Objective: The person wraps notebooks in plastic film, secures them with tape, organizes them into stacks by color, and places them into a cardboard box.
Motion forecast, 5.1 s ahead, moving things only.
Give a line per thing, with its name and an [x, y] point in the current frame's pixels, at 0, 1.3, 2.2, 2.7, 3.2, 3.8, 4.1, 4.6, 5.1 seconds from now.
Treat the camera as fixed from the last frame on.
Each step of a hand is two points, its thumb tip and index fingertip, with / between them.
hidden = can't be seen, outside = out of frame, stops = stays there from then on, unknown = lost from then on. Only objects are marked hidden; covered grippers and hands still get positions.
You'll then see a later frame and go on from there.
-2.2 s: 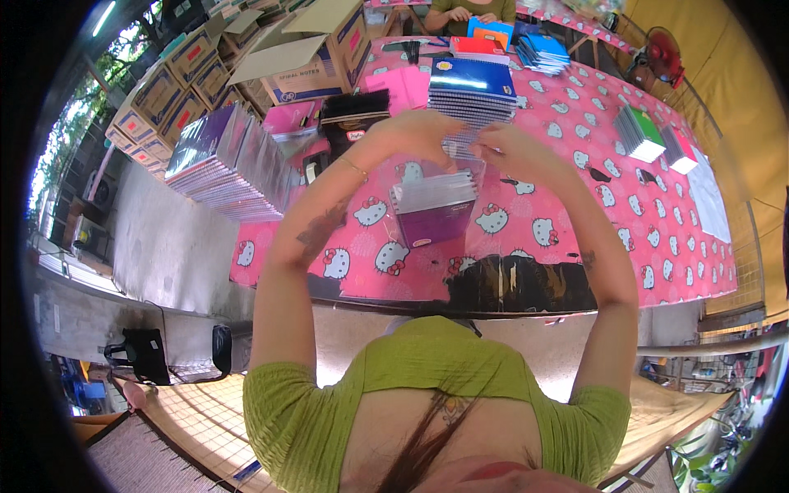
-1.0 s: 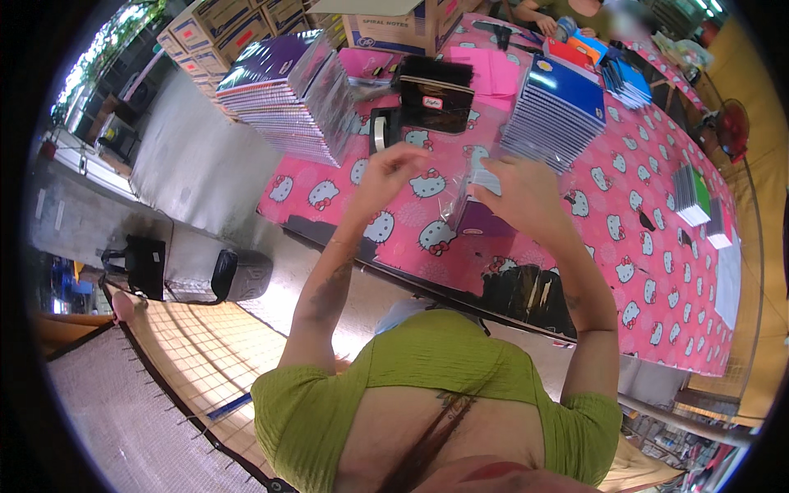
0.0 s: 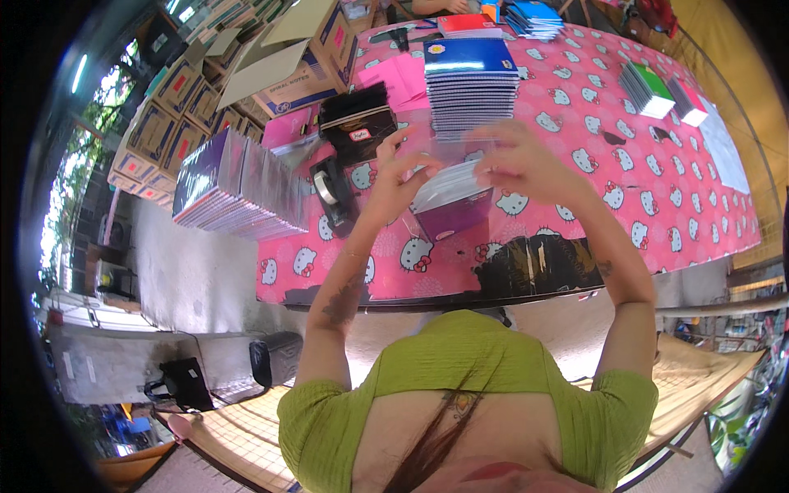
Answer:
left hand: [432, 172]/[435, 166] [419, 164]/[412, 156] [436, 202]/[437, 181] [434, 155]/[432, 156] [334, 215]/[336, 217] [409, 179]/[402, 172] [446, 177]/[443, 179] [471, 205]/[464, 160] [411, 223]/[375, 189]
right hand: [490, 188]/[486, 159] [424, 137]/[421, 122] [466, 196]/[466, 183] [466, 176]/[459, 164] [464, 169]/[461, 161] [462, 170]/[459, 158] [461, 170]/[457, 152] [415, 270]/[396, 270] [471, 204]/[468, 174]

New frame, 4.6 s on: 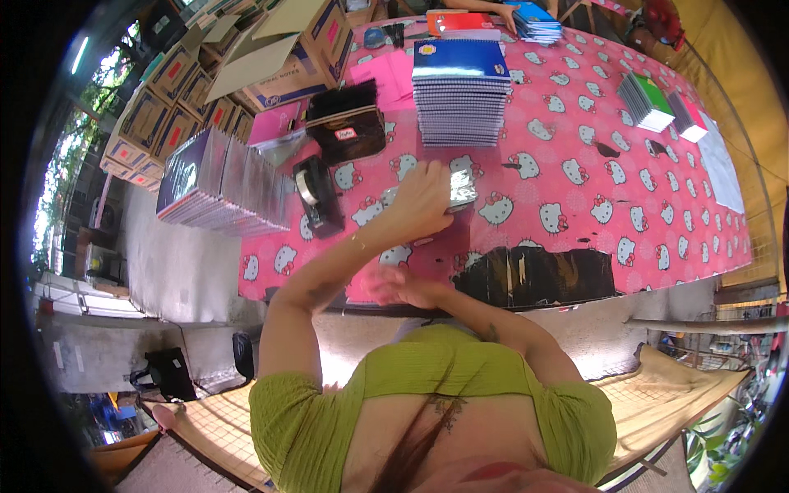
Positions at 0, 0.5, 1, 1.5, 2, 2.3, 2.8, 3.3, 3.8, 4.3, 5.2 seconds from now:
plastic-wrapped purple notebook bundle: [441, 200] [427, 206] [402, 217] [401, 215] [423, 208] [417, 209] [425, 211] [428, 214] [421, 208] [420, 208] [429, 208]
left hand: [453, 214]/[449, 168] [391, 228]/[357, 191] [319, 210]/[320, 212] [324, 216]/[323, 214] [380, 183]/[385, 174] [388, 178]/[394, 174] [397, 183]/[401, 178] [433, 189]/[435, 161] [377, 168]/[371, 139] [402, 205]/[407, 178] [414, 185]/[412, 176]
right hand: [392, 276]/[374, 273] [453, 213]/[453, 181] [401, 203]/[398, 177] [382, 212]/[377, 192] [426, 151]/[421, 127] [434, 187]/[427, 163] [465, 207]/[480, 175] [444, 238]/[421, 206] [411, 142]/[414, 114] [432, 214]/[414, 180] [435, 187]/[430, 169]

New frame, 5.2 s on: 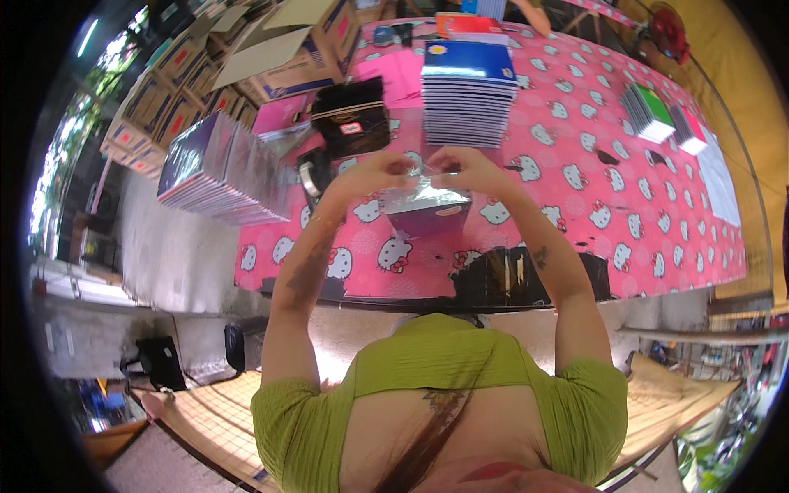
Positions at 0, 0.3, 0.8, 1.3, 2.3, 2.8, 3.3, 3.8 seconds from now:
plastic-wrapped purple notebook bundle: [428, 206] [434, 201] [431, 201] [429, 202] [245, 137] [184, 145] stops
left hand: [413, 182]/[411, 174] [319, 193]/[308, 187] [316, 207]/[318, 206] [370, 184]/[364, 177] [241, 181]/[208, 165] [165, 174]/[157, 198] [405, 108]/[394, 103] [419, 69]/[425, 77]
right hand: [434, 185]/[430, 167] [430, 178]/[429, 164] [439, 177]/[436, 166] [435, 177]/[434, 163] [405, 176]/[410, 129] [490, 214]/[486, 203] [550, 144]/[535, 143] [510, 70]/[483, 79]

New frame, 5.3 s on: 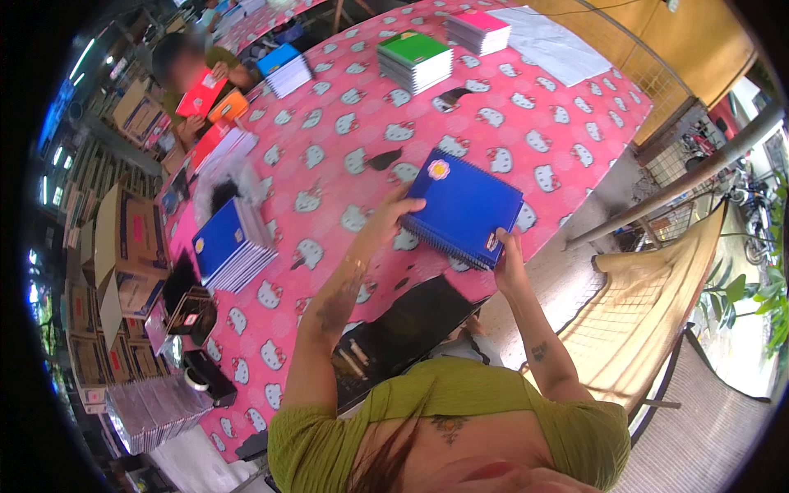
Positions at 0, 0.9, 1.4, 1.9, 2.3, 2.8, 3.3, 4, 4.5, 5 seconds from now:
stack of blue spiral notebooks: [461, 207] [532, 125] stops
blue spiral notebook: [219, 239] [219, 239] [219, 239] [219, 239] [217, 249] [441, 201] [574, 134] [577, 57] [535, 119] [536, 116]
blue spiral notebook: hidden hidden hidden hidden hidden [219, 240] [230, 235] [532, 121] hidden hidden
left hand: [423, 203]/[428, 184] [506, 103]/[506, 101] [519, 125]/[503, 126] [427, 146]/[396, 146] [229, 265]/[225, 279] [330, 228]/[316, 218] [235, 258]/[221, 263] [519, 136]/[502, 135] [518, 137]/[491, 132] [416, 168]/[392, 183]
right hand: [498, 232]/[502, 223] [561, 143]/[558, 158] [544, 109]/[533, 120] [574, 105]/[569, 100] [558, 128]/[554, 119] [470, 196]/[461, 186] [601, 133]/[588, 127] [593, 60]/[580, 56] [541, 112]/[538, 98] [561, 76]/[548, 67]

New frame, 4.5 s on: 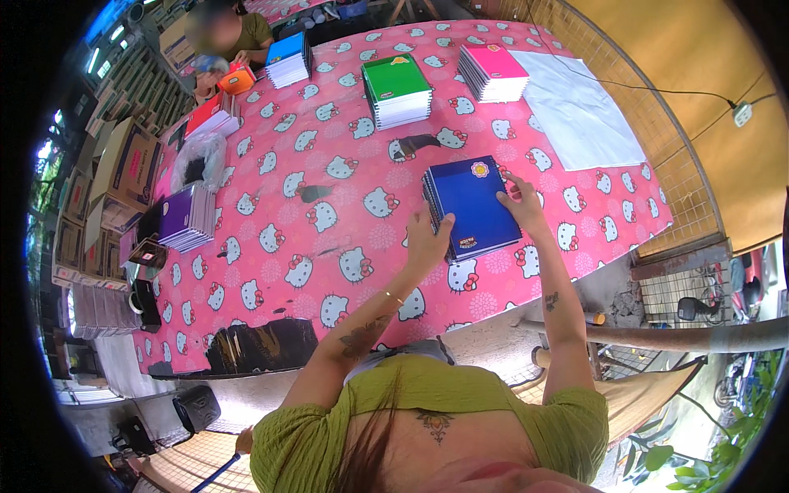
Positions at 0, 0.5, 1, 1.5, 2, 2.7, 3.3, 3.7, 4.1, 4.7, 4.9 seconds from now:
stack of purple spiral notebooks: [186, 217] [186, 217] [186, 217] [185, 221] [223, 269] [286, 330] [304, 346] [314, 333] [402, 138] [479, 118] [477, 128]
left hand: [449, 217]/[426, 199] [325, 216]/[313, 217] [151, 246]/[162, 246] [166, 235]/[177, 232] [210, 303]/[211, 291] [230, 350]/[223, 341] [277, 340]/[290, 322] [287, 332]/[302, 316] [359, 153]/[360, 131] [458, 110]/[451, 113] [450, 125]/[448, 133]
right hand: [496, 195]/[507, 175] [520, 165]/[521, 146] [237, 213]/[249, 217] [193, 211]/[206, 215] [244, 254]/[255, 245] [348, 307]/[354, 294] [316, 370]/[351, 340] [330, 364]/[368, 317] [451, 181]/[468, 110] [506, 123]/[495, 122] [499, 128]/[491, 132]

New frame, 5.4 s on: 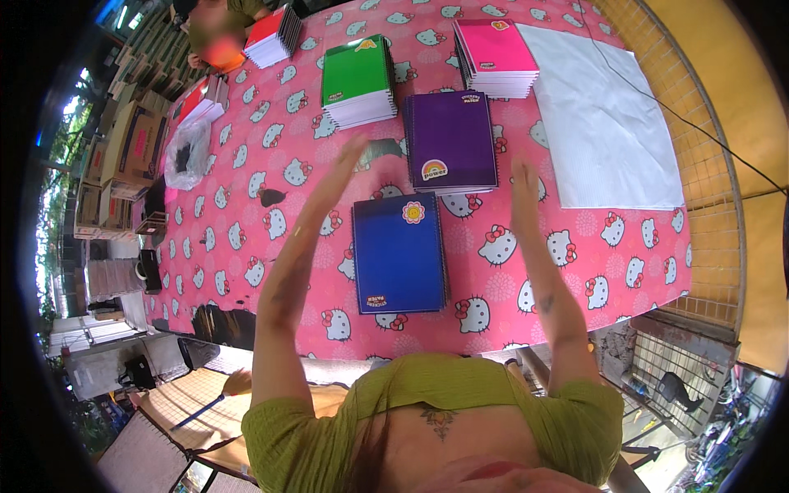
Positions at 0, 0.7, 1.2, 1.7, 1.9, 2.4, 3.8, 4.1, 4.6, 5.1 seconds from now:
stack of blue spiral notebooks: [398, 254] [459, 237] [449, 242] stops
blue spiral notebook: [398, 253] [458, 238] [449, 241] [449, 241] [449, 241] [449, 241] [443, 243] stops
left hand: [361, 148]/[361, 141] [433, 239]/[427, 213] [395, 117]/[385, 97] [435, 83]/[429, 65] [427, 83]/[421, 68] [449, 57]/[438, 55] [411, 239]/[411, 225] [405, 121]/[383, 104] [426, 16]/[424, 34] [457, 44]/[459, 36]
right hand: [506, 168]/[503, 164] [493, 239]/[495, 219] [541, 160]/[550, 139] [554, 163]/[560, 143] [549, 151]/[560, 130] [560, 113]/[569, 103] [478, 219]/[475, 206] [554, 132]/[545, 128] [543, 87]/[526, 97] [542, 88]/[508, 93]

